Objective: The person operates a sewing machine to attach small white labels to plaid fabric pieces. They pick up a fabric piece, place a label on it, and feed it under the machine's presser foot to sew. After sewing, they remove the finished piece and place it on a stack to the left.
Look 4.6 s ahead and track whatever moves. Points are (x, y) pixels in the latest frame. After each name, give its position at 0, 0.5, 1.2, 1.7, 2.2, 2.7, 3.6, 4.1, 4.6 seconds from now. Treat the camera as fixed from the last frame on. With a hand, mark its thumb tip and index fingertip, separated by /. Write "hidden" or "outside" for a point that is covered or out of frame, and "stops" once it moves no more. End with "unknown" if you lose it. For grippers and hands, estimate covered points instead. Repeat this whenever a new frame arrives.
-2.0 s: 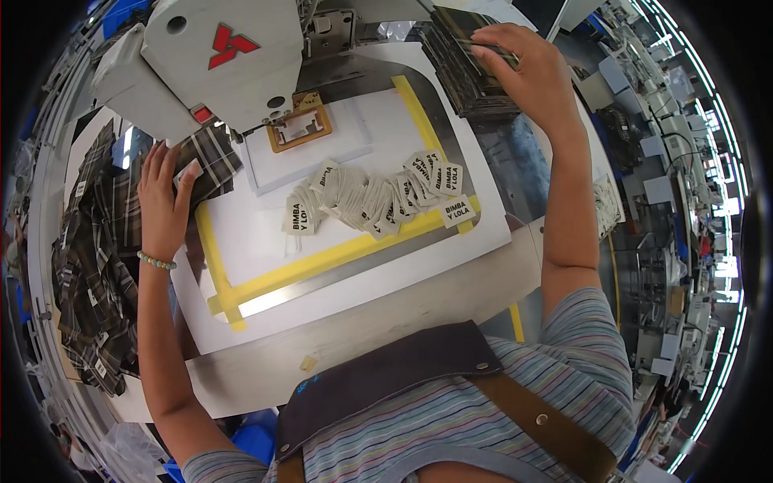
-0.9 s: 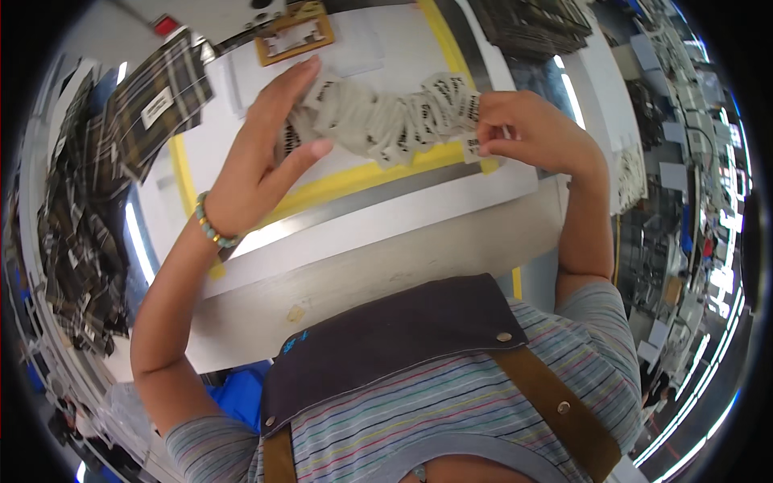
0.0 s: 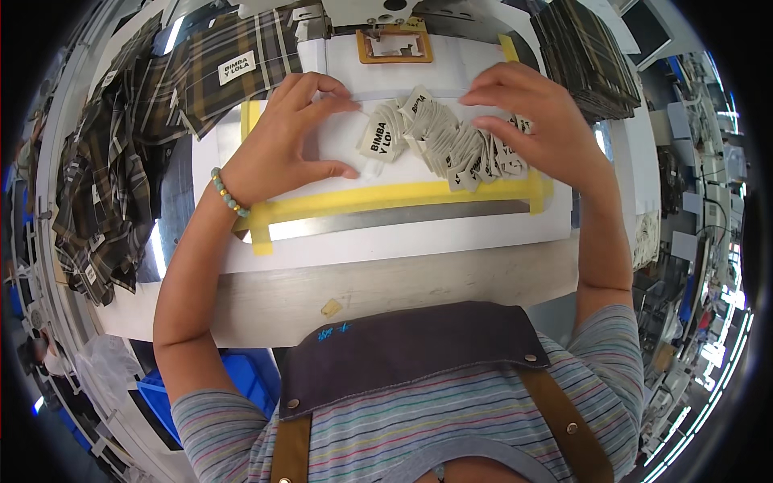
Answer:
white BIMBA Y LOLA label: (537, 173) (544, 157) stops
bunch of white printed labels: (449, 142) (435, 141) (446, 145) (465, 138) (480, 142) (479, 147) (478, 159) stops
thin white backing sheet: hidden hidden hidden (364, 146) (361, 144) (356, 149) (348, 149) (356, 133) (362, 137)
left hand: (342, 174)/(355, 110) (343, 172)/(358, 113) (343, 174)/(356, 114) (340, 175)/(349, 116) (335, 187)/(350, 112) (347, 194)/(339, 114) (335, 189)/(358, 119) (340, 170)/(346, 105) (341, 151)/(350, 108)
right hand: (478, 130)/(462, 104) (417, 190)/(399, 150) (423, 208)/(398, 157) (429, 226)/(408, 167) (396, 233)/(391, 163) (390, 181)/(374, 124) (401, 206)/(370, 171) (410, 233)/(388, 183) (402, 159)/(395, 142)

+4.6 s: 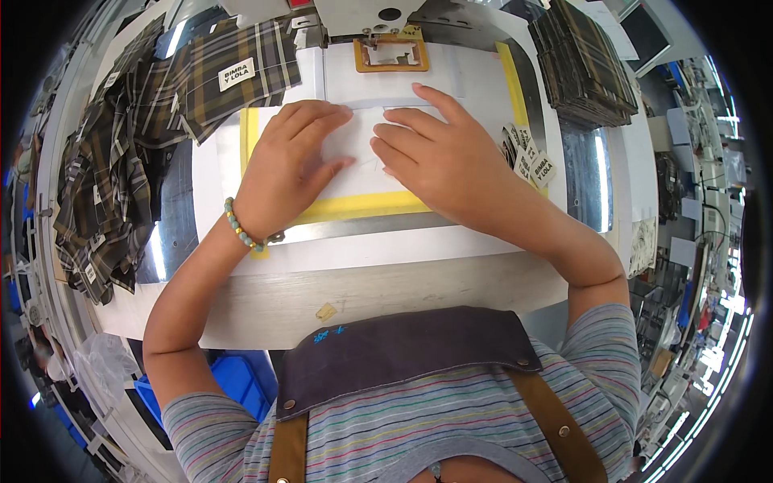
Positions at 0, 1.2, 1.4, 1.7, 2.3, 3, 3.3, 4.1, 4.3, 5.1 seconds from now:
thin white backing sheet: (360, 145) (362, 134) (374, 136) (411, 89) (402, 83) (405, 87) (395, 82) (387, 81) (387, 83) (392, 72)
left hand: (339, 158)/(348, 116) (322, 135)/(355, 110) (324, 160)/(355, 131) (336, 153)/(355, 121) (357, 131)/(373, 102) (363, 129)/(377, 95) (364, 128)/(380, 93) (348, 131)/(352, 101) (351, 126)/(350, 94) (350, 134)/(382, 106)
right hand: (399, 167)/(392, 150) (380, 152)/(384, 149) (393, 125)/(391, 121) (430, 80)/(429, 81) (441, 98)/(441, 95) (450, 97)/(448, 90) (433, 98)/(421, 86) (422, 129)/(405, 92) (427, 121)/(411, 85) (413, 127)/(395, 82)

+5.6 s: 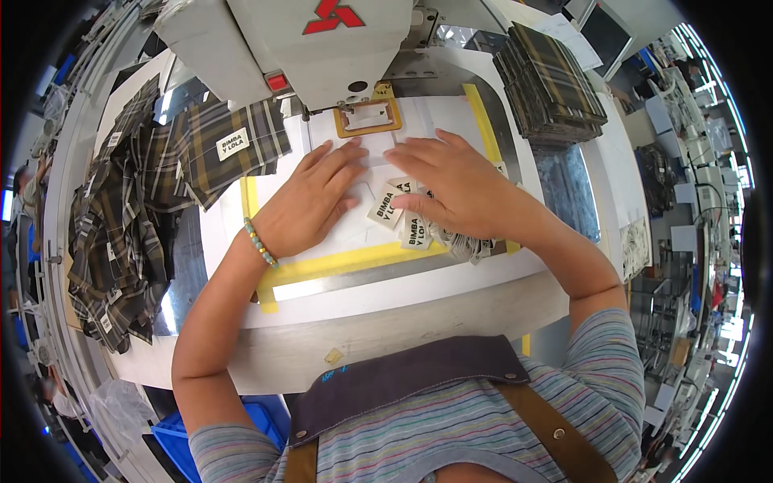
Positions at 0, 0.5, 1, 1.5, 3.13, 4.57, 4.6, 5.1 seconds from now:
plaid fabric piece: (557, 72) (557, 72) (557, 72) (557, 72) (463, 121) (369, 124) stops
left hand: (348, 201)/(363, 171) (345, 193)/(350, 151) (368, 199)/(365, 139) (371, 194)/(365, 132) (413, 156)/(420, 152) (308, 196)/(323, 165) (308, 196)/(323, 164) (302, 194)/(313, 169)
right hand: (399, 205)/(391, 159) (393, 199)/(391, 152) (368, 205)/(379, 153) (477, 127)/(477, 100) (492, 173)/(491, 164) (441, 163)/(421, 137) stops

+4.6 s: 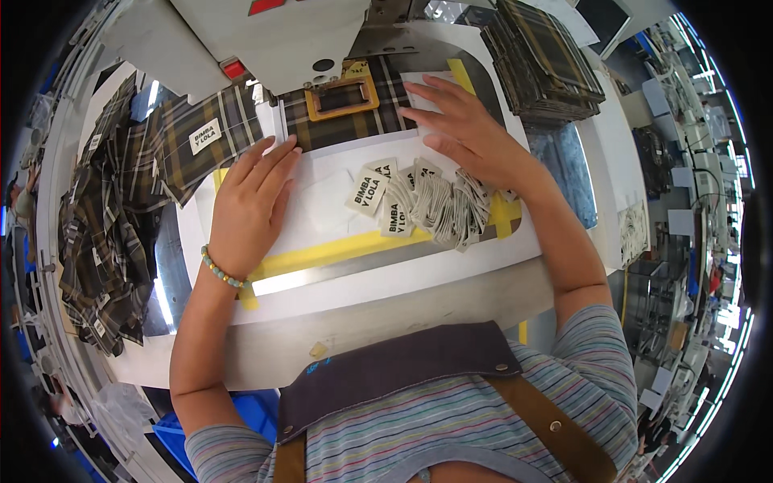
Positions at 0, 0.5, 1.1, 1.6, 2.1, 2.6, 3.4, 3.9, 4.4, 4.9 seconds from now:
white BIMBA Y LOLA label: (514, 184) (514, 184) (514, 184) (514, 184) (514, 199) (501, 201) (431, 130) (370, 132) (342, 102) (342, 103)
left hand: (284, 184)/(298, 151) (278, 183)/(287, 157) (284, 188)/(297, 156) (283, 185)/(293, 166) (289, 197)/(299, 178) (413, 299)/(450, 273) (402, 163)/(401, 141) (350, 144)/(351, 140) (320, 157)/(326, 127) (327, 158)/(330, 112)
right hand: (426, 142)/(403, 115) (428, 142)/(404, 121) (437, 142)/(410, 123) (523, 178)/(514, 146) (526, 189)/(529, 180) (510, 194)/(513, 190) (441, 124)/(439, 124) (390, 123)/(387, 115) (353, 92)/(358, 88) (366, 93)/(356, 90)

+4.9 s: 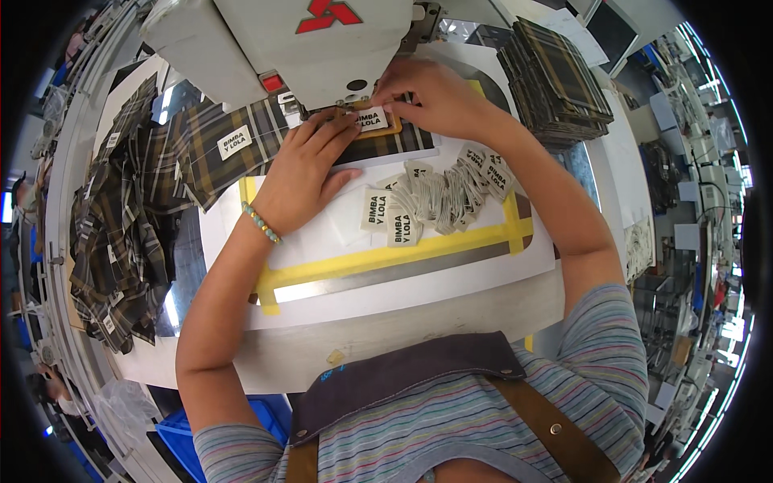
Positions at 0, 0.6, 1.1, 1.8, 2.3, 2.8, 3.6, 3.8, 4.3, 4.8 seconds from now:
white BIMBA Y LOLA label: (370, 120) (368, 120) (367, 120) (365, 119) (369, 120) (372, 122) (393, 116) stops
left hand: (352, 172)/(356, 127) (352, 171)/(356, 129) (352, 171)/(356, 128) (334, 165)/(331, 129) (331, 166)/(330, 131) (327, 169)/(330, 130) (303, 165)/(311, 132) (323, 162)/(334, 131) (330, 157)/(345, 126) (328, 159)/(345, 129)
right hand: (391, 111)/(381, 106) (414, 120)/(395, 118) (409, 124)/(390, 120) (399, 132)/(363, 125) unknown

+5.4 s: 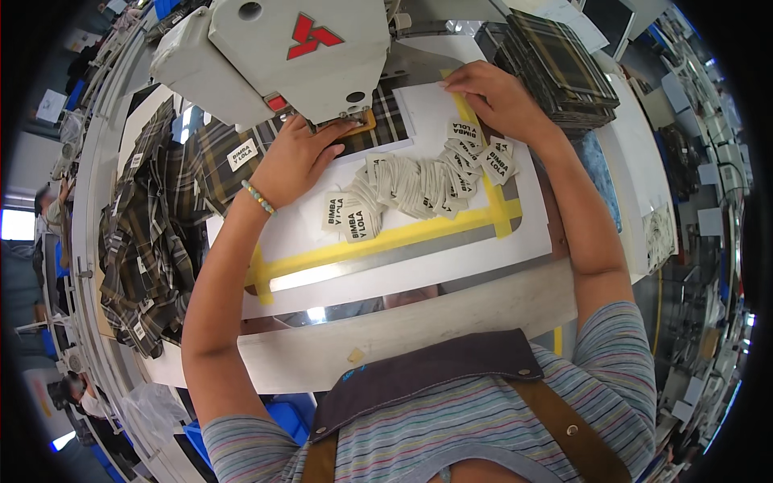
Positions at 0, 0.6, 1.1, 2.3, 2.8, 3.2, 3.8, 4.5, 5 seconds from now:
plaid fabric piece: (350, 123) (350, 123) (350, 123) (317, 152) (267, 161) (261, 173) (255, 169) stops
white BIMBA Y LOLA label: (380, 125) (380, 125) (380, 125) hidden (274, 162) (261, 174) stops
left hand: (336, 147)/(353, 123) (298, 157)/(291, 134) (335, 166)/(321, 136) (342, 172)/(331, 172) (241, 185)/(232, 185) (241, 167)/(235, 145) (275, 166)/(272, 138) (353, 167)/(358, 158) (351, 168)/(357, 160)
right hand: (468, 94)/(451, 89) (426, 474)/(376, 481) (438, 150)/(430, 132) (402, 160)/(399, 158) (392, 187)/(388, 170) (445, 163)/(449, 149) (388, 225)/(387, 215) (561, 80)/(562, 70) (568, 84)/(574, 82)

